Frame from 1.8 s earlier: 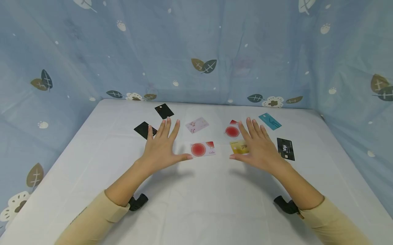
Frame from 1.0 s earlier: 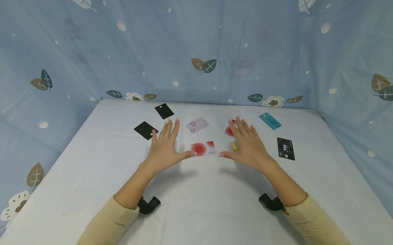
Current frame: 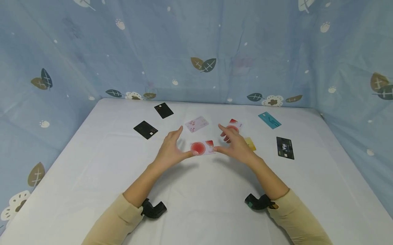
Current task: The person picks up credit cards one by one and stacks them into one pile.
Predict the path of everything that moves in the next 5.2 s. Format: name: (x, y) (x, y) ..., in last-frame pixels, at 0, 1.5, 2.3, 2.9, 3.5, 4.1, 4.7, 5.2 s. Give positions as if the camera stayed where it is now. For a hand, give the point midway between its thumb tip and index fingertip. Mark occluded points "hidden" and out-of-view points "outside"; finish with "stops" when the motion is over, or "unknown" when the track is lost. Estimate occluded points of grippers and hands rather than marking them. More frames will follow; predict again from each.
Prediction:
white card with red circle: (203, 148) (203, 148) (205, 152) (206, 155) (210, 159) (216, 163) (220, 167) (222, 168)
left hand: (188, 140) (192, 150) (193, 153) (194, 155) (198, 160) (203, 164) (208, 169) (210, 170)
right hand: (215, 138) (209, 148) (212, 153) (214, 157) (218, 162) (224, 166) (229, 170) (232, 171)

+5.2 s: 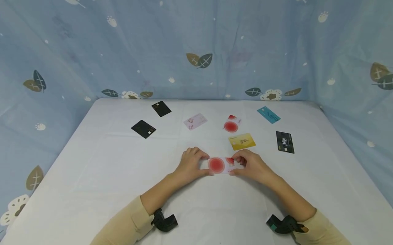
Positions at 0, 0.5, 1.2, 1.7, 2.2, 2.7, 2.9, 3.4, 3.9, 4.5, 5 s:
left hand: (210, 168) (210, 168) (210, 168) (210, 167) (209, 163) (211, 155) (213, 151) (219, 146) (226, 143) (231, 144) (232, 144)
right hand: (232, 168) (232, 168) (233, 169) (233, 169) (235, 164) (241, 153) (245, 150) (247, 144) (248, 140) stops

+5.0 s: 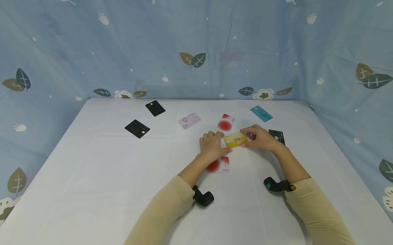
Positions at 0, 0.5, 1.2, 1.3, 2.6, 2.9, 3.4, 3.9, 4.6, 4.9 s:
yellow card: (236, 140) (236, 140) (236, 140) (236, 141) (234, 142) (233, 145) (230, 149) (225, 152) (219, 159) (217, 162)
left hand: (226, 143) (226, 143) (227, 143) (227, 143) (227, 144) (225, 146) (223, 151) (216, 154) (208, 163) (206, 165)
right hand: (241, 139) (242, 139) (242, 139) (242, 140) (241, 145) (240, 148) (238, 152) (233, 156) (226, 164) (225, 167)

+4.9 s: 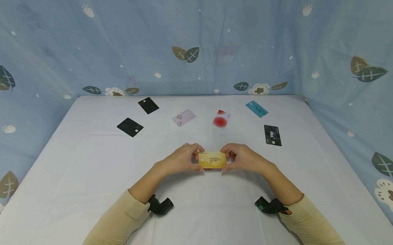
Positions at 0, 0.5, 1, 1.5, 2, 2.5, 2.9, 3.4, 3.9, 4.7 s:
left hand: (201, 163) (201, 165) (202, 165) (202, 165) (202, 165) (202, 164) (201, 164) (203, 155) (214, 153) (238, 155)
right hand: (220, 164) (219, 166) (220, 165) (220, 165) (220, 164) (220, 164) (223, 162) (234, 155) (248, 147) (269, 138)

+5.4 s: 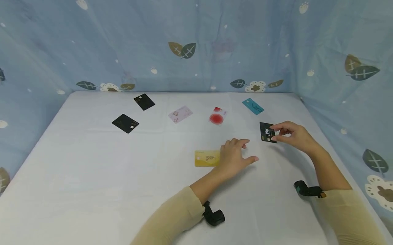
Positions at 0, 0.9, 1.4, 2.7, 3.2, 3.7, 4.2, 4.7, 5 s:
left hand: (254, 150) (267, 142) (266, 141) (260, 141) stops

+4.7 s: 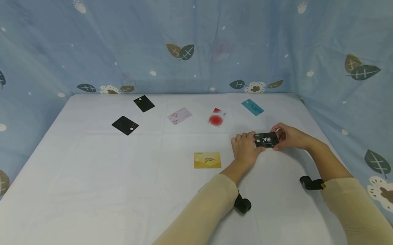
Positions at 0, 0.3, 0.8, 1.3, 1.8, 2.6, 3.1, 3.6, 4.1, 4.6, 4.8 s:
black VIP card: (266, 140) (267, 140) (266, 142) (268, 148) (266, 147) (258, 146) (246, 146) (233, 147) (218, 150) (213, 153) (212, 155)
left hand: (261, 141) (261, 142) (262, 144) (262, 152) (259, 151) (251, 149) (238, 150) (224, 152) (210, 152) (202, 156) (200, 159)
right hand: (273, 141) (272, 141) (274, 143) (276, 149) (274, 150) (267, 150) (255, 151) (242, 151) (229, 153) (223, 157) (221, 158)

